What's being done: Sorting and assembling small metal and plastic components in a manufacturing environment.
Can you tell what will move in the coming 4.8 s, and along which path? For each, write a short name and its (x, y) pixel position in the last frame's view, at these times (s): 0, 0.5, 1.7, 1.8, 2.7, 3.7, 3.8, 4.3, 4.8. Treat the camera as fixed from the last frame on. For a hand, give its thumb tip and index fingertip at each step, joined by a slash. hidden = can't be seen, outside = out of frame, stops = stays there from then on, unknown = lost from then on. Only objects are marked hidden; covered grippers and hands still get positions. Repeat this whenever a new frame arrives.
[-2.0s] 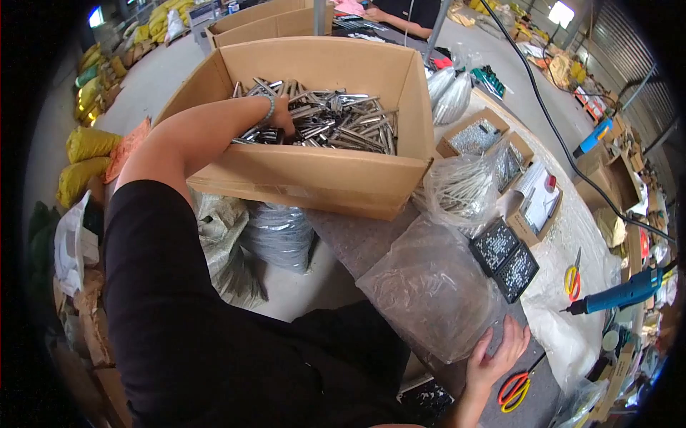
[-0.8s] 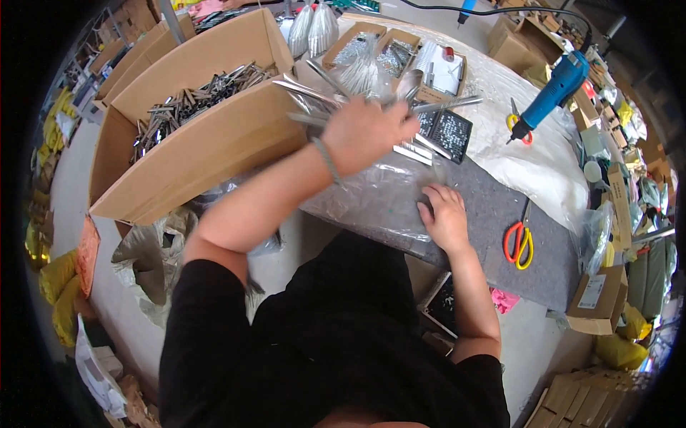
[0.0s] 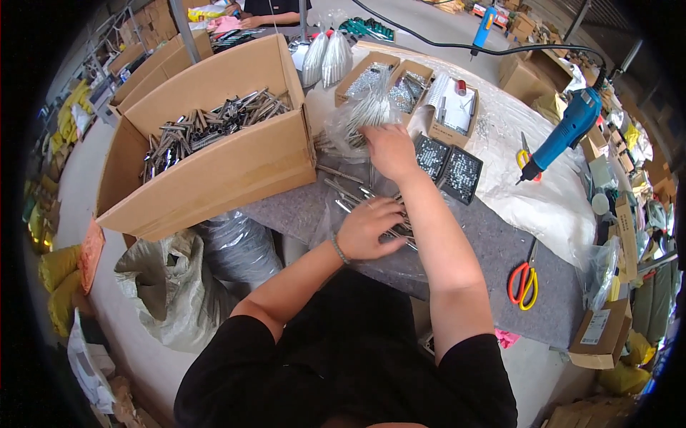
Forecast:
single steel tube: hidden (436, 201) (440, 197) (442, 196) (402, 203) (397, 205) (398, 205) (405, 207) (407, 209)
thin silver metal strips: hidden hidden (481, 237) (481, 235) (444, 235) (437, 242) (438, 242) (437, 244) (452, 248)
left hand: (399, 245)/(407, 217) (340, 167)/(343, 155) (430, 210)/(421, 207) (431, 204)/(423, 202) (410, 218)/(420, 213) (424, 227)/(432, 226) (424, 227)/(433, 226) (429, 233)/(438, 229) (409, 207)/(422, 208)
right hand: (370, 140)/(365, 131) (350, 146)/(362, 147) (475, 249)/(462, 252) (474, 248)/(461, 250) (442, 256)/(431, 248) (450, 260)/(449, 254) (448, 259)/(449, 252) (444, 260)/(446, 254) (464, 273)/(471, 266)

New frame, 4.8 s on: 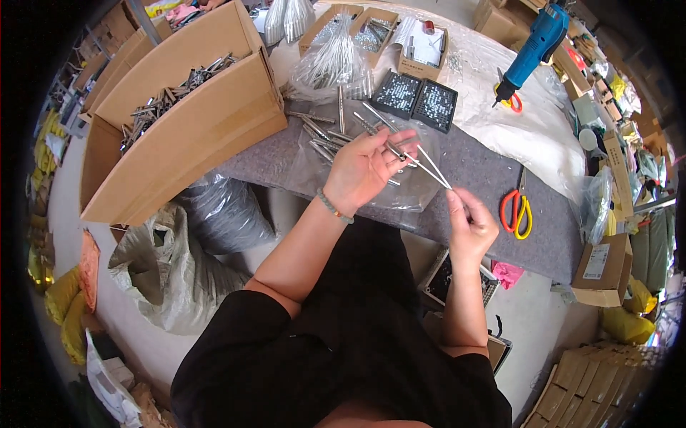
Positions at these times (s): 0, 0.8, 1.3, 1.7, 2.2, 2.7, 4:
single steel tube: (381, 137) (378, 136) (389, 157) (431, 161) (400, 165) (433, 185) (437, 196)
thin silver metal strips: (433, 170) (424, 168) (421, 184) hidden hidden hidden hidden
left hand: (381, 132)/(395, 131) (378, 135)/(391, 136) (397, 161)/(405, 157) (388, 181)/(383, 178) (375, 162)/(380, 144) (413, 184)/(416, 177) (419, 196)/(425, 185)
right hand: (450, 195)/(456, 188) (441, 191)/(444, 187) (418, 192)/(427, 176) (439, 181)/(445, 179) (416, 178)/(421, 163) (443, 194)/(446, 186) (430, 199)/(434, 192)

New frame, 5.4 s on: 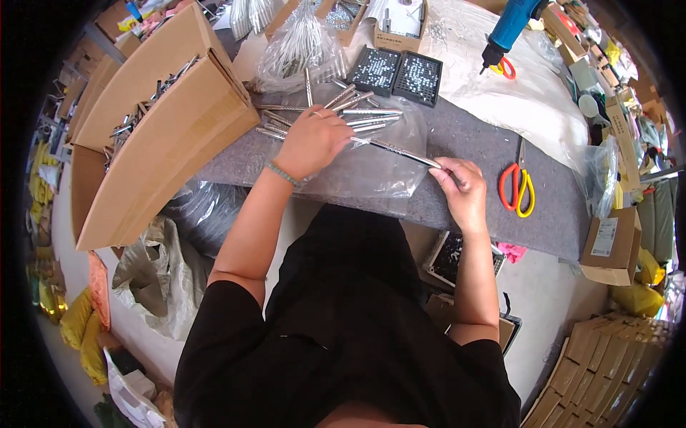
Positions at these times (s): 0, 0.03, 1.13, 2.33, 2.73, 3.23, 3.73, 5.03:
single steel tube: (407, 154) (409, 154) (404, 159) (406, 159) (409, 162) (406, 164) (394, 149) (394, 149)
black waist pouch: hidden hidden hidden hidden hidden hidden (434, 381) (509, 390)
left hand: (341, 147)/(353, 125) (346, 147)/(357, 124) (384, 162)/(393, 148) (386, 158)/(398, 147) (399, 168)/(404, 156) (396, 165)/(404, 147) (349, 200)/(363, 189) (374, 271)/(387, 272)

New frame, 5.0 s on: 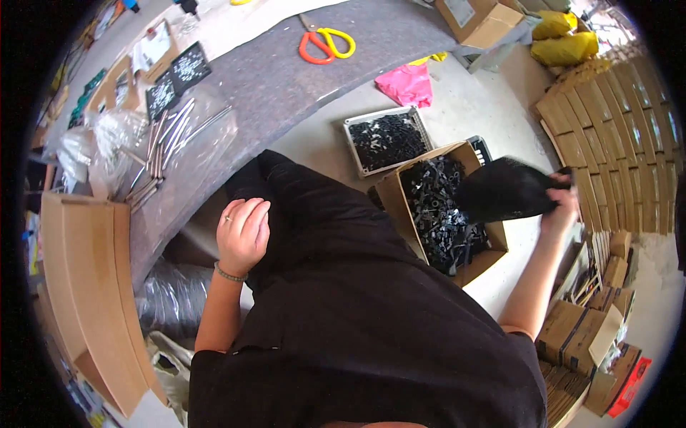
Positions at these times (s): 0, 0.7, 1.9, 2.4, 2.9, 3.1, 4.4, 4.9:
black waist pouch: (506, 190) (265, 110) hidden outside outside outside (155, 418) (131, 416)
left hand: (263, 215)/(266, 205) (226, 270)/(216, 260) (387, 391)/(387, 383) (387, 377)/(392, 372) (396, 420)/(396, 417) outside outside (145, 424)/(146, 423)

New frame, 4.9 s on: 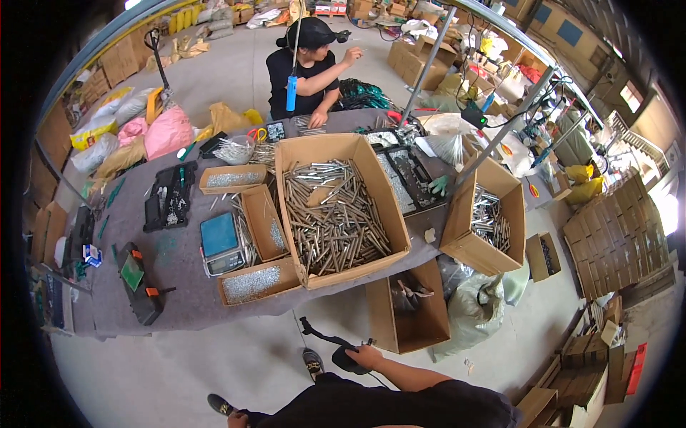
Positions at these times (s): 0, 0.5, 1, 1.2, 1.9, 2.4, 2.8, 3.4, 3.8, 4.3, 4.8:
black waist pouch: (352, 358) (372, 374) (381, 403) (379, 409) (380, 407) (376, 390) (395, 387) outside outside (563, 379) (587, 320)
left hand: (254, 405)/(252, 405) (243, 373)/(244, 369) (252, 344)/(250, 343) (268, 338)/(266, 340) (256, 345)/(252, 350) (255, 345)/(251, 346) (245, 351)/(245, 349) (314, 361)/(305, 355) (418, 369)/(408, 366) (526, 330)/(522, 329) (524, 315)/(519, 316)
right hand: (346, 352)/(355, 357) (379, 366)/(383, 372) (395, 397)/(396, 404) (392, 404)/(392, 411) (397, 404)/(393, 409) (412, 395)/(410, 396) (441, 404)/(430, 401) outside outside (579, 377)/(575, 378) (593, 313)/(591, 316)

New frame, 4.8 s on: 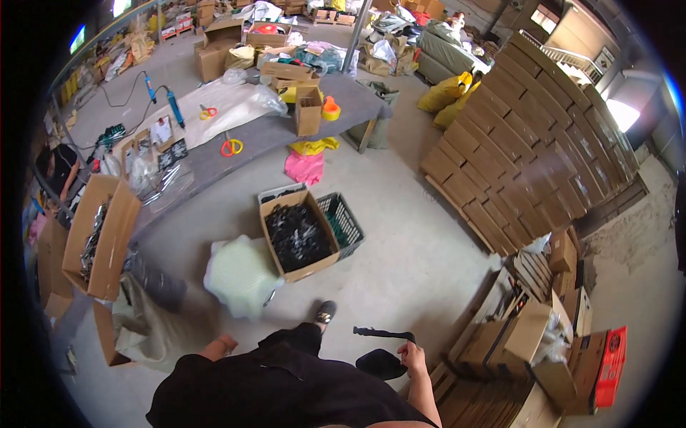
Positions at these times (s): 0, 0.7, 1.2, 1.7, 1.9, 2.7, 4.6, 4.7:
black waist pouch: (381, 364) (450, 210) (444, 140) (428, 84) (422, 72) (400, 41) (370, 36) (370, 36)
left hand: (239, 344)/(236, 343) (385, 199)/(380, 199) (360, 220)/(354, 224) (417, 83)/(414, 80) (420, 68)/(417, 66) (393, 39)/(389, 38) (366, 29)/(366, 28) (366, 29)/(365, 28)
right hand: (408, 343)/(399, 352) (455, 195)/(451, 203) (446, 128)/(445, 134) (428, 78)/(427, 81) (421, 67)/(419, 69) (399, 37)/(400, 40) (399, 50)/(399, 51) (399, 50)/(399, 52)

